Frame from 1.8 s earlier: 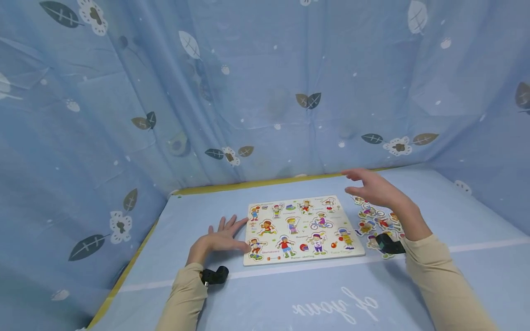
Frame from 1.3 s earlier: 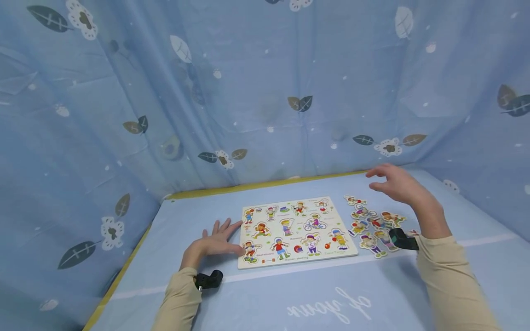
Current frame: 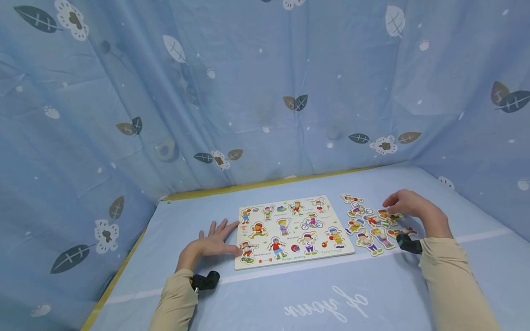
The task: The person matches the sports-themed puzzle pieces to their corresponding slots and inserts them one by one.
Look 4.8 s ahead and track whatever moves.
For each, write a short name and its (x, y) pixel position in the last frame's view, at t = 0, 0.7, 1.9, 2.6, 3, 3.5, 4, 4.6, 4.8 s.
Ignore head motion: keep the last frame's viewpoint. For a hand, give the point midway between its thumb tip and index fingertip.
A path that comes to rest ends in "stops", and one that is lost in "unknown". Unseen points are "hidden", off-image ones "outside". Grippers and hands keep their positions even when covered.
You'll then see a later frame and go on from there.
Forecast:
running child puzzle piece: (389, 216) (386, 214) (386, 212) (386, 207) (384, 206) (378, 197) (361, 196) (330, 207) (322, 209)
right hand: (385, 212) (386, 215) (387, 213) (388, 208) (385, 206) (377, 199) (359, 197) (328, 206) (320, 210)

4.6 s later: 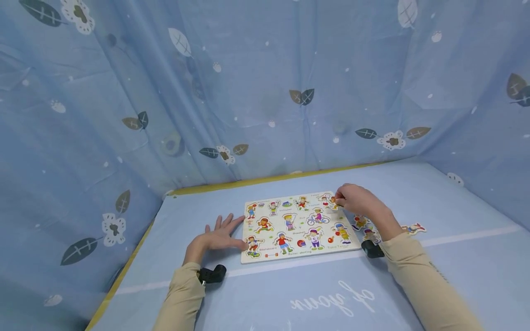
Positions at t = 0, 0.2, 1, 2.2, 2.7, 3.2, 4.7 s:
running child puzzle piece: (336, 203) (328, 205) (288, 211) (264, 225) stops
right hand: (334, 203) (326, 206) (286, 213) (262, 227) (261, 226) (262, 227) (263, 222)

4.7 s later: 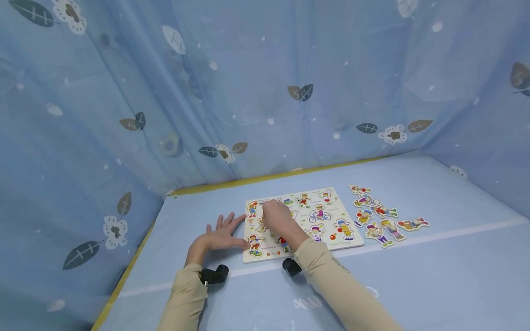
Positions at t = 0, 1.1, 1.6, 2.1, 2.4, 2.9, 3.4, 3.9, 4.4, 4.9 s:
right hand: (264, 220) (263, 217) (261, 219) (263, 222) (261, 222) (280, 208) (314, 181) (344, 168) (354, 181) (363, 198)

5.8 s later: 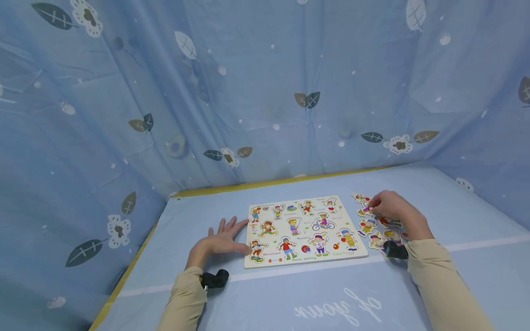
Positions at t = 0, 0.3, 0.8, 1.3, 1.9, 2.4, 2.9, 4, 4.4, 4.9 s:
cyclist puzzle piece: (369, 211) (369, 210) (367, 205) (366, 202) (361, 201) (354, 199) (338, 202) (325, 220) stops
right hand: (370, 212) (371, 211) (369, 207) (367, 204) (361, 204) (354, 203) (340, 206) (322, 218) (323, 220) (324, 224)

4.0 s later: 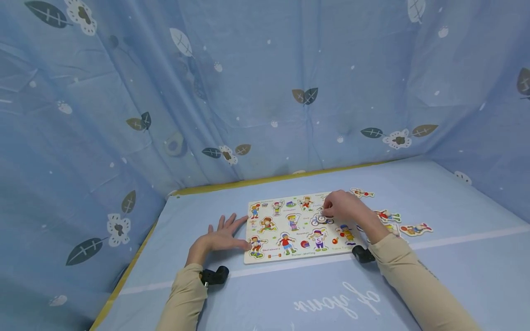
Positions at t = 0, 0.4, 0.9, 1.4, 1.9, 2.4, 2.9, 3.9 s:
right hand: (321, 214) (322, 217) (323, 220) (321, 220) (319, 217) (317, 221) (322, 223) (361, 195)

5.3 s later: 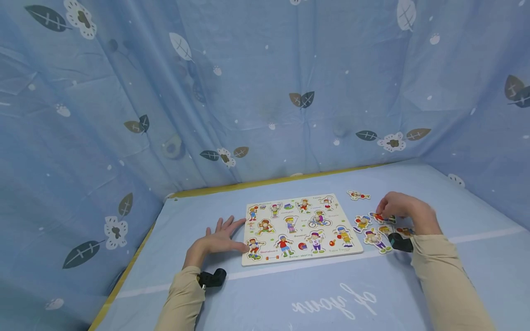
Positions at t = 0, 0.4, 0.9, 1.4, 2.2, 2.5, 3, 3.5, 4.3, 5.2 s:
red-shirt, green-trousers child puzzle piece: (383, 218) (383, 218) (382, 218) (380, 213) (378, 206) (377, 202) (372, 201) (363, 196) (333, 200) (294, 227)
right hand: (380, 218) (381, 218) (381, 217) (380, 214) (374, 207) (372, 203) (367, 201) (358, 197) (329, 200) (290, 230)

